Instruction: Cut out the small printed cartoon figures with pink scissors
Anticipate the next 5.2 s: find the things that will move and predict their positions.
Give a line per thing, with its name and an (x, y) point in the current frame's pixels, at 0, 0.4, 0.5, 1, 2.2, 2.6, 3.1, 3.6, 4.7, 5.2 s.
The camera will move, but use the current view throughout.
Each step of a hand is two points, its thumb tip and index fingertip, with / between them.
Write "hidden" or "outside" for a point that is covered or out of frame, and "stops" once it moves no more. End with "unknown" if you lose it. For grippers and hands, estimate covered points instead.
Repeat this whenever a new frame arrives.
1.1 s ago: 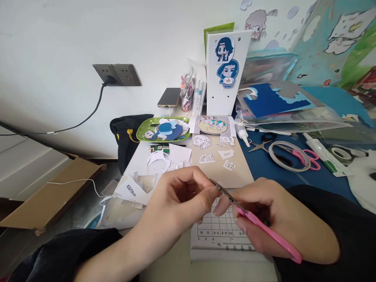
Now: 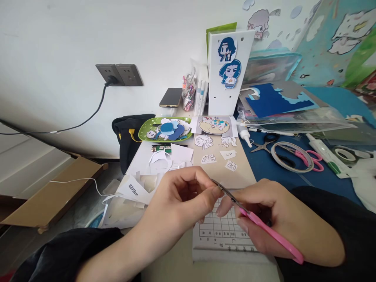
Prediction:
pink-handled scissors: (250, 215) (249, 214) (249, 214) (247, 212) (248, 181) (246, 177) (244, 175) (228, 145) (241, 138) (238, 149)
left hand: (222, 189)/(216, 204) (221, 187)/(215, 201) (222, 187)/(215, 201) (222, 188)/(216, 203) (227, 188)/(230, 196) (222, 184)/(225, 188) (219, 181)/(222, 188) (194, 161)/(199, 161) (197, 166)/(201, 166) (196, 165)/(200, 163)
right hand: (240, 238)/(224, 226) (238, 240)/(223, 226) (239, 238)/(223, 225) (235, 233)/(222, 223) (230, 188)/(236, 194) (229, 181)/(233, 189) (229, 178)/(236, 185) (220, 144)/(218, 140) (232, 142)/(230, 136) (232, 153)/(229, 146)

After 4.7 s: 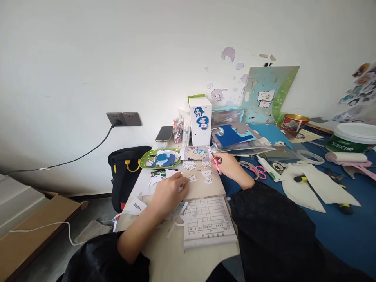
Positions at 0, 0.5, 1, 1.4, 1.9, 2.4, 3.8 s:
pink-handled scissors: (216, 161) (214, 169) (212, 169) (213, 166) (205, 179) (205, 173) (205, 184)
white paper piece with small printed figure: (206, 173) (206, 173) (206, 173) (201, 176) (193, 180) (193, 182) (185, 173)
left hand: (186, 183)/(189, 183) (186, 182)/(189, 181) (185, 182)/(188, 182) (186, 181)/(189, 181) (192, 177)/(192, 191) (195, 184)/(195, 190) (187, 175)/(186, 182)
right hand: (210, 165)/(209, 161) (210, 173)/(208, 168) (210, 172)/(208, 167) (207, 169)/(206, 164) (199, 179)/(201, 180) (195, 181)/(200, 175) (194, 196)/(198, 194)

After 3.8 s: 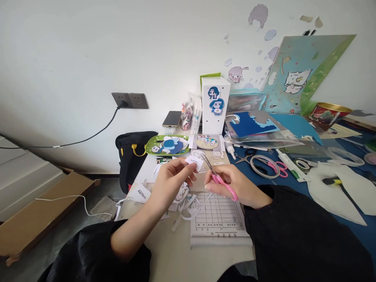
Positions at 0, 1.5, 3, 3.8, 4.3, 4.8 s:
pink-handled scissors: (218, 178) (215, 186) (222, 196) stops
white paper piece with small printed figure: (194, 163) (193, 167) (200, 175) stops
left hand: (198, 166)/(195, 174) (197, 169)/(196, 177) (203, 176)/(197, 188) stops
right hand: (205, 190)/(210, 189) (204, 195)/(198, 193) (214, 208)/(201, 205) (217, 213)/(201, 205) (216, 209)/(201, 205) (217, 209)/(201, 204)

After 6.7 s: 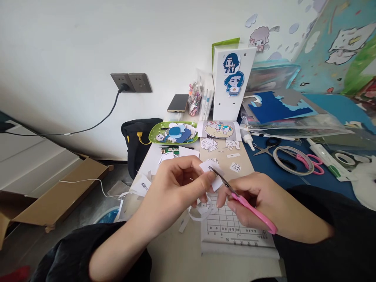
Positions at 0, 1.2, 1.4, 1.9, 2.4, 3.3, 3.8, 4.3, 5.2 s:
white paper piece with small printed figure: (212, 173) (212, 173) (213, 171) (216, 178) (217, 182) (216, 182) (216, 183) (216, 184) (213, 185)
left hand: (215, 174)/(209, 189) (216, 174)/(209, 187) (215, 169)/(208, 179) (218, 174)/(210, 185) (218, 178)/(211, 189) (217, 177)/(210, 188) (217, 179)/(210, 191) (218, 180)/(212, 192) (217, 183)/(209, 192)
right hand: (233, 216)/(223, 214) (230, 212)/(222, 212) (232, 208)/(222, 208) (229, 218)/(222, 216) (232, 219)/(218, 216) (233, 218)/(219, 216) (239, 218)/(220, 215) (238, 221)/(223, 219) (237, 216)/(226, 218)

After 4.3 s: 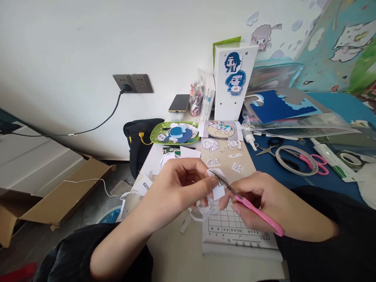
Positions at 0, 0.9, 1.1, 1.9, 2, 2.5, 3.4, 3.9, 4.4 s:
pink-handled scissors: (242, 201) (241, 199) (240, 198) (242, 196) (243, 198) (243, 199) (229, 202) (218, 195) (228, 188)
white paper piece with small printed figure: (217, 184) (215, 185) (214, 183) (213, 180) (214, 184) (214, 186) (201, 188) (189, 183) (186, 155)
left hand: (219, 180)/(213, 192) (219, 183)/(210, 192) (218, 180)/(211, 189) (222, 177)/(213, 184) (222, 180)/(212, 188) (221, 183)/(210, 192) (205, 186)/(199, 193) (193, 181)/(189, 184) (192, 157)/(191, 164)
right hand: (240, 221)/(225, 219) (239, 217)/(227, 218) (240, 215)/(228, 216) (231, 216)/(226, 213) (231, 219)/(226, 215) (238, 216)/(226, 217) (225, 217)/(217, 221) (212, 205)/(206, 212) (216, 204)/(201, 192)

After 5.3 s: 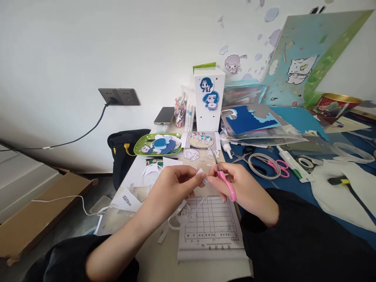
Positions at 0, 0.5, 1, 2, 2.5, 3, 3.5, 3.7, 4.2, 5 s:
pink-handled scissors: (222, 175) (222, 175) (209, 197) (212, 204) (212, 205) (212, 205) (212, 205) (212, 204) (212, 198) (213, 196)
white paper piece with small printed figure: (202, 176) (201, 178) (187, 166) (189, 180) (189, 181) (189, 181) (188, 181) (187, 180) (187, 175) (189, 169)
left hand: (208, 174)/(205, 187) (205, 177)/(203, 186) (192, 167)/(188, 179) (198, 177)/(196, 188) (198, 179)/(194, 188) (198, 179)/(195, 190) (198, 180)/(195, 189) (198, 179)/(194, 187) (196, 176)/(190, 189) (194, 170)/(192, 181)
right hand: (208, 181)/(213, 184) (205, 179)/(213, 184) (191, 209)/(201, 206) (196, 224)/(203, 218) (195, 222)/(203, 218) (196, 221)/(200, 219) (197, 220)/(203, 218) (196, 218)/(202, 217) (197, 211)/(205, 214) (204, 207)/(199, 209)

